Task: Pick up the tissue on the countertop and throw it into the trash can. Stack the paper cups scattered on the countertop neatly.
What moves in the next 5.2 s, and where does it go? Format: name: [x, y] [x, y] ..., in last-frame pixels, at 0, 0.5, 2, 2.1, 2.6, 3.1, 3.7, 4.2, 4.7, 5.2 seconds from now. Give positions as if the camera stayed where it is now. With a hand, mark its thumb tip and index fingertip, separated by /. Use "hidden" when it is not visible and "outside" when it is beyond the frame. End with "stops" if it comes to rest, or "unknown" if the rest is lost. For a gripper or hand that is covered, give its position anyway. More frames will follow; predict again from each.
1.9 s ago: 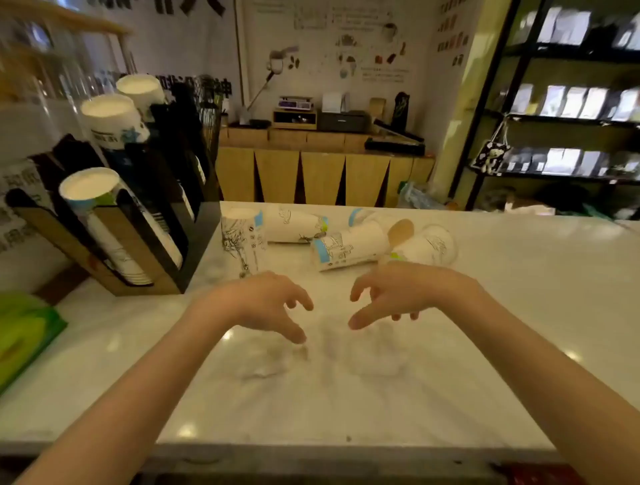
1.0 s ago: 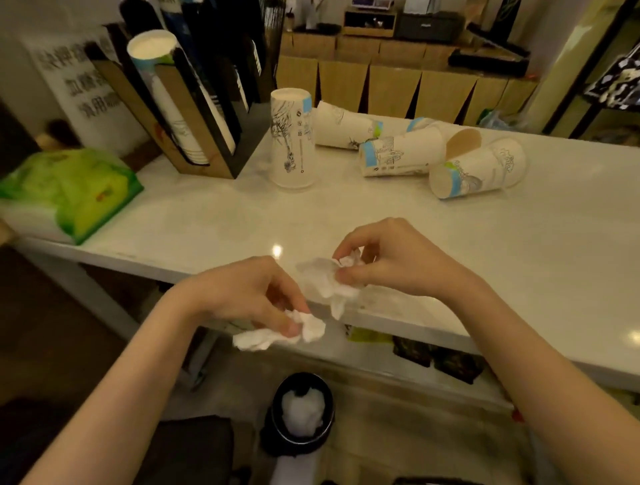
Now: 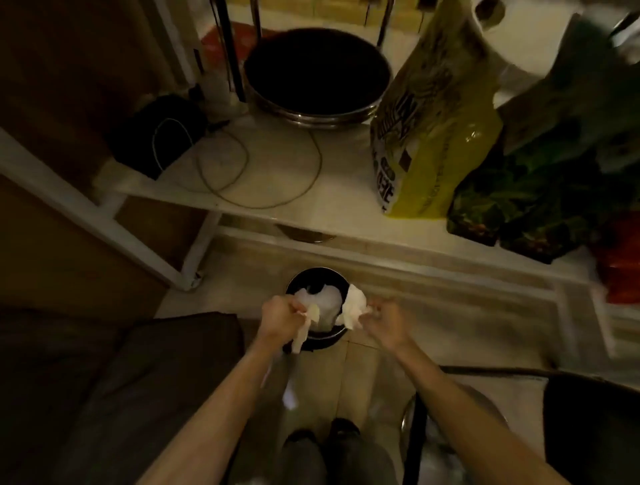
crumpled white tissue: [353, 307] [330, 302] hidden hidden hidden hidden hidden hidden hidden hidden
left hand: [302, 320]/[305, 316] [308, 316]/[308, 304] unknown
right hand: [365, 322]/[357, 315] [332, 309]/[337, 303] unknown

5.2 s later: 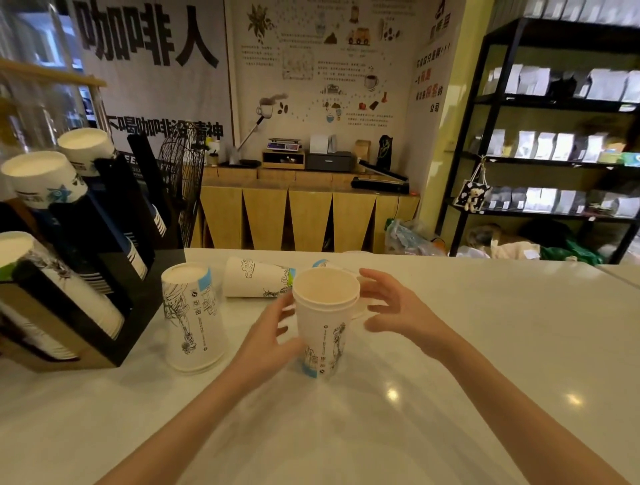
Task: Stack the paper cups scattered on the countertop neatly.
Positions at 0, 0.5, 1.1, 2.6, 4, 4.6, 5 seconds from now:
white printed paper cup: [322, 264] [322, 264] [327, 272] [334, 239] [323, 296] stops
white printed paper cup: [257, 278] [257, 278] [255, 277] [263, 186] [323, 280] stops
left hand: [306, 342]/[299, 287] [283, 287]/[283, 249] [289, 285]/[286, 257] [281, 232]/[274, 212] [336, 327]/[304, 252] [246, 345]/[263, 293] [185, 327]/[235, 305]
right hand: [359, 327]/[352, 273] [369, 258]/[349, 244] [333, 292]/[299, 270] [332, 265]/[329, 219] [322, 334]/[335, 269] [305, 365]/[321, 311] [320, 383]/[337, 351]

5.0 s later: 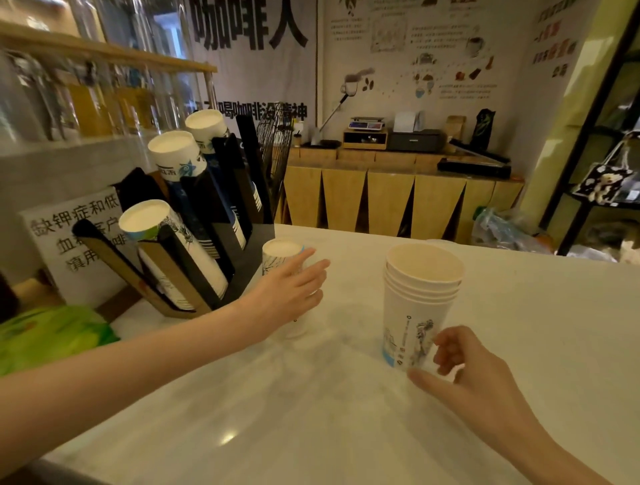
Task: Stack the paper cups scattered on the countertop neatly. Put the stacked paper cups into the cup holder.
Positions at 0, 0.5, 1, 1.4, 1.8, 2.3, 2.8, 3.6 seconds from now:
white printed paper cup: [413, 327] [414, 328] [414, 327] [412, 330] [413, 330] [385, 278] [234, 162] [103, 107]
white printed paper cup: [420, 295] [421, 296] [420, 296] [419, 296] [419, 295] [384, 232] [159, 147] [106, 185]
white printed paper cup: [422, 287] [423, 288] [420, 289] [420, 290] [421, 288] [384, 225] [146, 145] [107, 193]
white printed paper cup: [424, 268] [425, 270] [421, 281] [421, 284] [421, 281] [383, 217] [134, 143] [112, 201]
white printed paper cup: [283, 278] [328, 199] [434, 205] [431, 243] [426, 261] [386, 193] [105, 134] [94, 207]
left hand: [278, 297]/[323, 283] [326, 234]/[313, 186] [458, 239]/[419, 180] [440, 275]/[412, 229] [435, 310]/[398, 226] [383, 243]/[365, 182] [165, 177]/[68, 72] [138, 204]/[73, 153]
right hand: [410, 375]/[431, 346] [408, 346]/[447, 296] [412, 326]/[441, 279] [409, 322]/[437, 280] [403, 340]/[425, 289] [371, 293]/[389, 238] [224, 182]/[225, 121] [35, 55]/outside

